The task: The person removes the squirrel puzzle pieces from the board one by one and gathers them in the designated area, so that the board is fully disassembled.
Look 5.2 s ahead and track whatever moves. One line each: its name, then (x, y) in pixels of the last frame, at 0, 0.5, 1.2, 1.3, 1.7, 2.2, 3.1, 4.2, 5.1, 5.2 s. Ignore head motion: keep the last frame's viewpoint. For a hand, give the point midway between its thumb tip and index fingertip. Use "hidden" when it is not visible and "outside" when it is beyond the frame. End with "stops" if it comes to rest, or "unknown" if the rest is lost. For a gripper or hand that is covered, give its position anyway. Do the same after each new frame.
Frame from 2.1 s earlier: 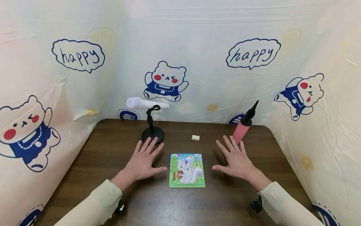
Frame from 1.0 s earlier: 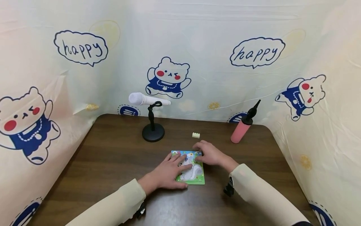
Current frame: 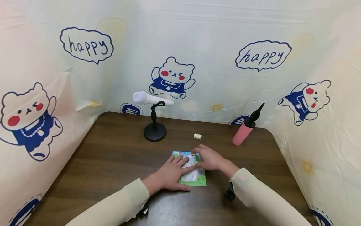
green and blue corner puzzle piece with treetop: hidden hidden hidden hidden hidden (181, 158) (180, 157) (175, 156) (131, 149) (129, 149)
left hand: (187, 177) (178, 161) (183, 157) (183, 157) (183, 157) (182, 157) (174, 155) (168, 150) (124, 145) (122, 145)
right hand: (188, 160) (183, 174) (183, 179) (183, 179) (182, 180) stops

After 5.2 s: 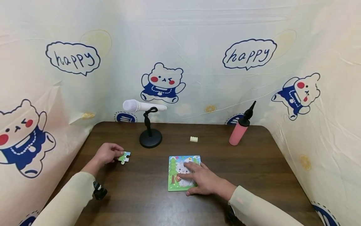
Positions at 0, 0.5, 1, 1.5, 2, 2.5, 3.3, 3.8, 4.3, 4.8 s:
blue sky edge puzzle piece: (185, 162) (185, 162) (185, 162) (185, 162) (185, 162) (186, 162) (186, 161) (176, 157) (149, 154) (143, 156)
left hand: (117, 153) (116, 155) (123, 150) (162, 155) (175, 159) (176, 160) (177, 159) (167, 153) (141, 150) (134, 154)

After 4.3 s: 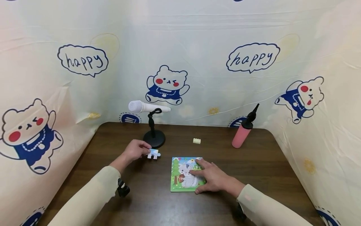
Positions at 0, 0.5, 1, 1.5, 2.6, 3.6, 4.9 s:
blue sky edge puzzle piece: (153, 154) (147, 156) stops
corner puzzle piece with sun and small trees: (196, 163) (196, 163) (196, 163) (196, 163) (196, 163) (199, 163) (163, 157)
left hand: (145, 150) (138, 154) (138, 155) (145, 152) (189, 163) (190, 161) (156, 154)

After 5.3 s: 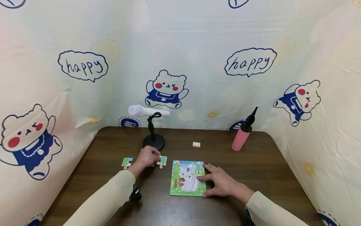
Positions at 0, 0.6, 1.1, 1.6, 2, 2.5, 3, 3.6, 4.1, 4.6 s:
edge puzzle piece with tree and squirrel cheek: (179, 176) (179, 176) (179, 176) (179, 176) (179, 176) (179, 176) (180, 176) (179, 175) (177, 174) (153, 173)
left hand: (155, 158) (155, 159) (160, 162) (171, 174) (173, 175) (173, 174) (173, 173) (171, 174) (170, 171) (145, 167)
right hand: (194, 187) (194, 186) (192, 187) (181, 196) stops

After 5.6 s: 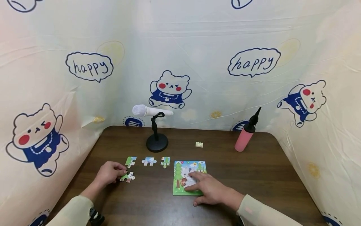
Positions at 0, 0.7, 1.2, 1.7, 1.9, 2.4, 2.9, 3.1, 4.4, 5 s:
white puzzle piece with squirrel body: (190, 178) (190, 178) (190, 178) (190, 178) (190, 178) (190, 178) (190, 178) (190, 178) (191, 176) (181, 176)
left hand: (120, 173) (120, 174) (138, 166) (168, 164) (177, 165) (182, 170) (183, 170) (184, 170) (184, 172) (175, 168)

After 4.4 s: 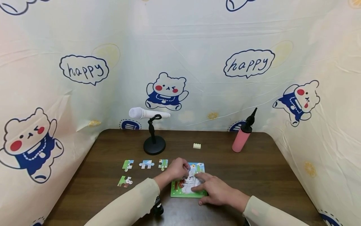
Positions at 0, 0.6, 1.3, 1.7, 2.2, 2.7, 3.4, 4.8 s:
white puzzle piece with squirrel body: (190, 178) (179, 178) (143, 183) stops
left hand: (183, 174) (173, 170) (139, 177) (138, 176) (139, 176) (143, 173) (178, 170) (192, 175)

